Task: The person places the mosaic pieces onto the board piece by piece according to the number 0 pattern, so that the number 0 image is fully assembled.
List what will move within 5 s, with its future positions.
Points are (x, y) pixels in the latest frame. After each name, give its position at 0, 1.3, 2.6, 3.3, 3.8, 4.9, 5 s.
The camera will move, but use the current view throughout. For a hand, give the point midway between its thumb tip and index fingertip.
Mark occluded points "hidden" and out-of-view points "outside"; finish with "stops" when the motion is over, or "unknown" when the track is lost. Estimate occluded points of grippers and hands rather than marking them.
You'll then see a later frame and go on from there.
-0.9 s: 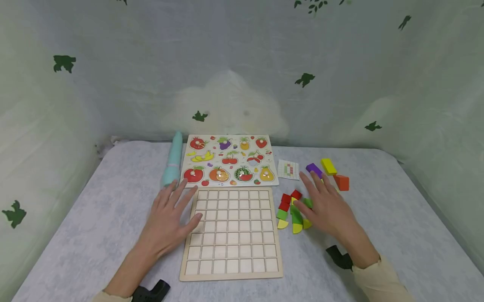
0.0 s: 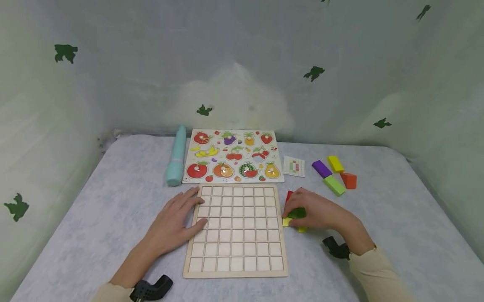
yellow quarter-circle tile: (287, 221) (286, 212) (285, 214) (250, 199) (230, 201) stops
right hand: (279, 223) (277, 217) (277, 216) (243, 203) (221, 203) (240, 207) (248, 206)

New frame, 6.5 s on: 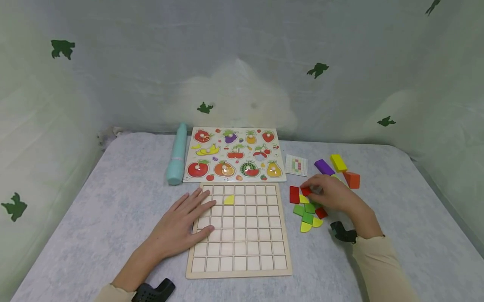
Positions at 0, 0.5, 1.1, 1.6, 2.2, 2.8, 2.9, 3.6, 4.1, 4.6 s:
red square tile: (306, 190) (291, 188) (256, 191) (242, 198) stops
right hand: (297, 193) (280, 190) (246, 195) (232, 200) (230, 201) (242, 202) (248, 203) (277, 197) (291, 196) (294, 199)

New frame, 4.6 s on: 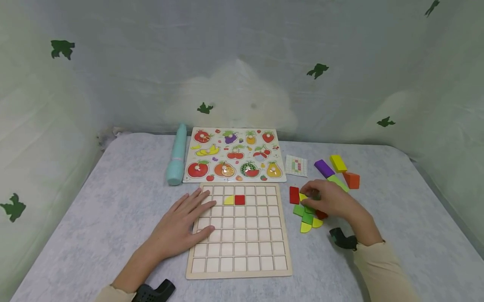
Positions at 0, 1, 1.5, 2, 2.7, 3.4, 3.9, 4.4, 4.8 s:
yellow quarter-circle tile: (303, 197) (284, 192) (260, 196) (250, 199) stops
red square tile: (294, 190) (294, 190) (294, 190) (294, 190) (294, 190) (293, 190) (294, 189) (288, 189) (275, 195)
right hand: (294, 199) (273, 195) (250, 199) (241, 201) (253, 197) (281, 188) (285, 190) (280, 191) (266, 197)

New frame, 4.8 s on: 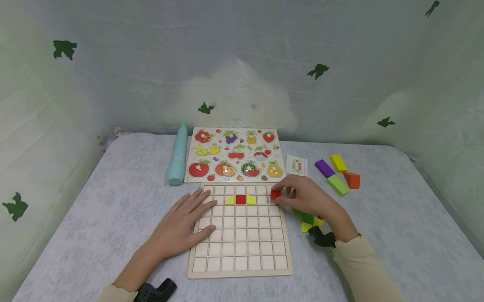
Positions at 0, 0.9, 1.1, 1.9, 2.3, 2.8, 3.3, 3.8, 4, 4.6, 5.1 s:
red square tile: (275, 195) (252, 209) stops
red square tile: (295, 199) (295, 199) (295, 199) (295, 199) (294, 199) (295, 195) (281, 200) (260, 215) (255, 219) (252, 222) (252, 222)
right hand: (267, 197) (243, 211) (243, 211) (274, 203) (284, 200) (287, 197) (273, 202) (252, 216) (247, 221) (245, 224) (273, 214)

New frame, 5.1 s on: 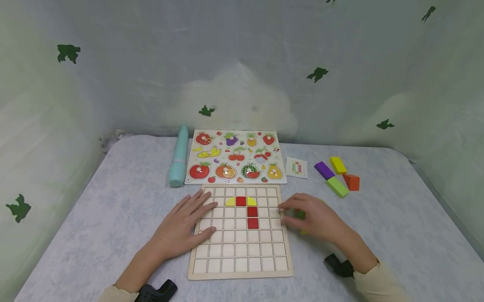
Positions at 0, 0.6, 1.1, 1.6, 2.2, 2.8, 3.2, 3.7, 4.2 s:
red square tile: (321, 215) (320, 215) (321, 216) (307, 210) (275, 217) (255, 233) stops
right hand: (273, 216) (307, 213) (313, 217) (297, 213) (265, 219) (244, 235) (242, 238) (254, 235) (281, 218)

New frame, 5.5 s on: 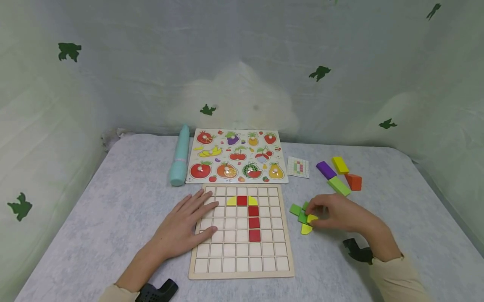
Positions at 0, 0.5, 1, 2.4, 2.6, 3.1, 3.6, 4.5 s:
yellow quarter-circle tile: (312, 218) (290, 224) (264, 240) (255, 248) stops
green square tile: (318, 202) (318, 202) (318, 202) (318, 202) (318, 202) (318, 202) (318, 200) (285, 210)
right hand: (302, 221) (280, 227) (254, 242) (262, 234) (276, 221) (300, 206) (308, 202) (276, 211)

